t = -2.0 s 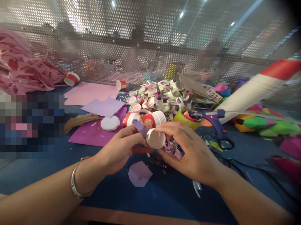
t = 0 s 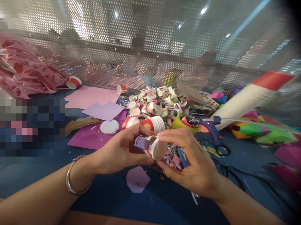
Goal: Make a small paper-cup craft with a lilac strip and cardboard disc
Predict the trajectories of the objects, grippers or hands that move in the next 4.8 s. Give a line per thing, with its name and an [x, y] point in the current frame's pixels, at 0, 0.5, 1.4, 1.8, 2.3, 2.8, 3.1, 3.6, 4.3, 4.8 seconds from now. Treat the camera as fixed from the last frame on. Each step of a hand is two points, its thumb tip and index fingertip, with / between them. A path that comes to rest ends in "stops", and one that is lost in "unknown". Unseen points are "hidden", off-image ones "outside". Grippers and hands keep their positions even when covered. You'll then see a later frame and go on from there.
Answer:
cup base with lilac strip: [145, 144] [146, 145] [148, 149] [151, 153] [152, 151] [151, 148] [151, 149] [155, 151] [155, 153] [147, 151]
left hand: [156, 161]/[157, 139] [156, 163]/[157, 139] [157, 173]/[155, 144] [154, 168]/[154, 145] [157, 170]/[154, 143] [157, 166]/[152, 142] [155, 164]/[155, 142] [155, 163]/[157, 141] [153, 163]/[158, 142] [153, 158]/[159, 131]
right hand: [162, 158]/[160, 139] [161, 160]/[159, 139] [165, 163]/[162, 140] [161, 161]/[158, 141] [162, 162]/[158, 141] [160, 161]/[158, 139] [162, 162]/[160, 138] [160, 159]/[159, 136] [159, 162]/[160, 140] [159, 153]/[160, 136]

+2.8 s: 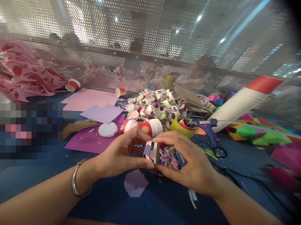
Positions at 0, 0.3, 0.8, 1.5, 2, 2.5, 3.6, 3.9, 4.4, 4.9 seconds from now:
white paper cup base: [155, 153] [154, 150] [157, 149] [157, 153] [155, 147] [155, 147] [162, 153] [163, 152] [158, 149] [156, 148]
cup base with lilac strip: [148, 151] [149, 152] [152, 153] [152, 156] [144, 154] [145, 154] [159, 163] [162, 161] [158, 155] [155, 153]
left hand: [154, 169]/[150, 145] [152, 167]/[153, 145] [153, 166]/[154, 144] [150, 166]/[155, 145] [151, 161]/[156, 133] [150, 148]/[145, 119] [158, 156]/[160, 138] [161, 155]/[157, 135] [161, 155]/[163, 144] [159, 154]/[160, 142]
right hand: [158, 164]/[155, 142] [159, 165]/[157, 141] [157, 162]/[156, 139] [157, 165]/[157, 143] [156, 156]/[157, 139] [157, 157]/[155, 141] [166, 143]/[161, 140] [165, 141]/[161, 140] [163, 145]/[157, 138] [160, 152]/[158, 138]

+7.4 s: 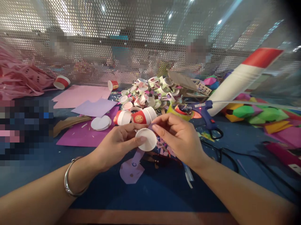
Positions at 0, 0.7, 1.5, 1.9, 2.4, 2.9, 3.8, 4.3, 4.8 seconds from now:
white paper cup base: [146, 139] [142, 142] [146, 127] [147, 127] [145, 126] [145, 127] [139, 119] [140, 123] [137, 120]
cup base with lilac strip: [141, 151] [133, 152] [140, 131] [140, 129] [139, 126] [139, 125] [138, 122] stops
left hand: [148, 138]/[152, 128] [145, 136]/[145, 133] [148, 140]/[145, 124] [147, 139]/[143, 121] [145, 136]/[141, 123] [142, 132]/[138, 130] [135, 123]/[142, 121] [136, 123]/[140, 123] [133, 121]/[138, 122]
right hand: [154, 126]/[154, 125] [141, 154]/[137, 133] [150, 137]/[145, 121] [152, 137]/[150, 128] [151, 137]/[152, 138] [150, 137]/[153, 138] [151, 129]/[153, 124] [153, 129]/[157, 128] [153, 131]/[158, 131]

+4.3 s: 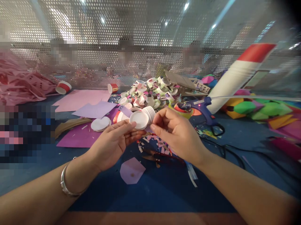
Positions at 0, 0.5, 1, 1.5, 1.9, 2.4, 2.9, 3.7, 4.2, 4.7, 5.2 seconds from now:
white paper cup base: [139, 120] [136, 117] [141, 122] [139, 130] [140, 130] [141, 127] [141, 127] [137, 115] [140, 121] [137, 116] [138, 119]
left hand: [135, 121]/[138, 121] [132, 118]/[137, 120] [136, 119]/[139, 125] [140, 122]/[141, 133] [142, 125]/[143, 135] [146, 130]/[143, 136] [146, 132]/[142, 137] [132, 119]/[133, 122] [135, 120]/[138, 121] [132, 121]/[135, 121] [136, 125]/[134, 122]
right hand: [152, 126]/[156, 124] [152, 128]/[157, 127] [152, 122]/[155, 122] [147, 135]/[146, 137] [148, 136]/[147, 139] [150, 134]/[150, 137] [149, 135]/[148, 138] [142, 134]/[149, 140] stops

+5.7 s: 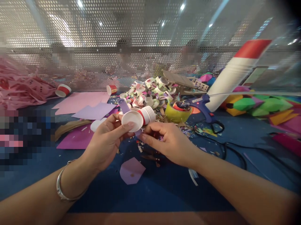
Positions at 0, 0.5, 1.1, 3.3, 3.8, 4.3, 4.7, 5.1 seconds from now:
white paper cup base: [132, 121] [135, 124] [144, 118] [134, 121] [139, 124] [145, 130] [139, 124] [140, 124]
cup base with lilac strip: [131, 120] [133, 122] [142, 115] [134, 122] [138, 122] [143, 128] [137, 121] [138, 122]
left hand: [134, 122]/[127, 118] [136, 125]/[130, 119] [131, 121]/[130, 125] [133, 122]/[128, 125] [138, 124]/[136, 124] [141, 128]/[140, 129] [138, 125]/[134, 125] [138, 125]/[135, 126]
right hand: [139, 137]/[146, 143] [146, 126]/[146, 130] [150, 119]/[152, 123] [166, 144]/[161, 147] [151, 135]/[157, 144] [157, 125]/[158, 138] [151, 129]/[157, 143] [150, 133]/[152, 144]

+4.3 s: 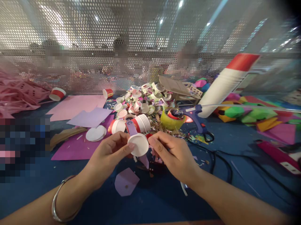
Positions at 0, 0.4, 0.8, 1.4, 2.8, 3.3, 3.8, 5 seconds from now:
white paper cup base: [138, 144] [133, 138] [134, 138] [125, 130] [129, 143] [128, 138] stops
cup base with lilac strip: [137, 142] [131, 135] [132, 136] [124, 129] [129, 143] [129, 138] [129, 137] [132, 137]
blue hot glue gun: [193, 114] [193, 114] [193, 114] [193, 114] [193, 114] [207, 108] [187, 106] [176, 132]
left hand: [134, 143]/[134, 143] [132, 140]/[128, 138] [132, 140]/[129, 139] [123, 132]/[119, 129] [127, 135]/[129, 141] [124, 131]/[128, 137] [126, 131]/[129, 134] [126, 132]/[131, 135]
right hand: [150, 141]/[151, 151] [144, 144]/[150, 157] [143, 148]/[146, 157] [146, 144]/[148, 149] [192, 121]/[198, 119] [194, 113]/[200, 119] [184, 114]/[187, 120] [170, 144]/[171, 148]

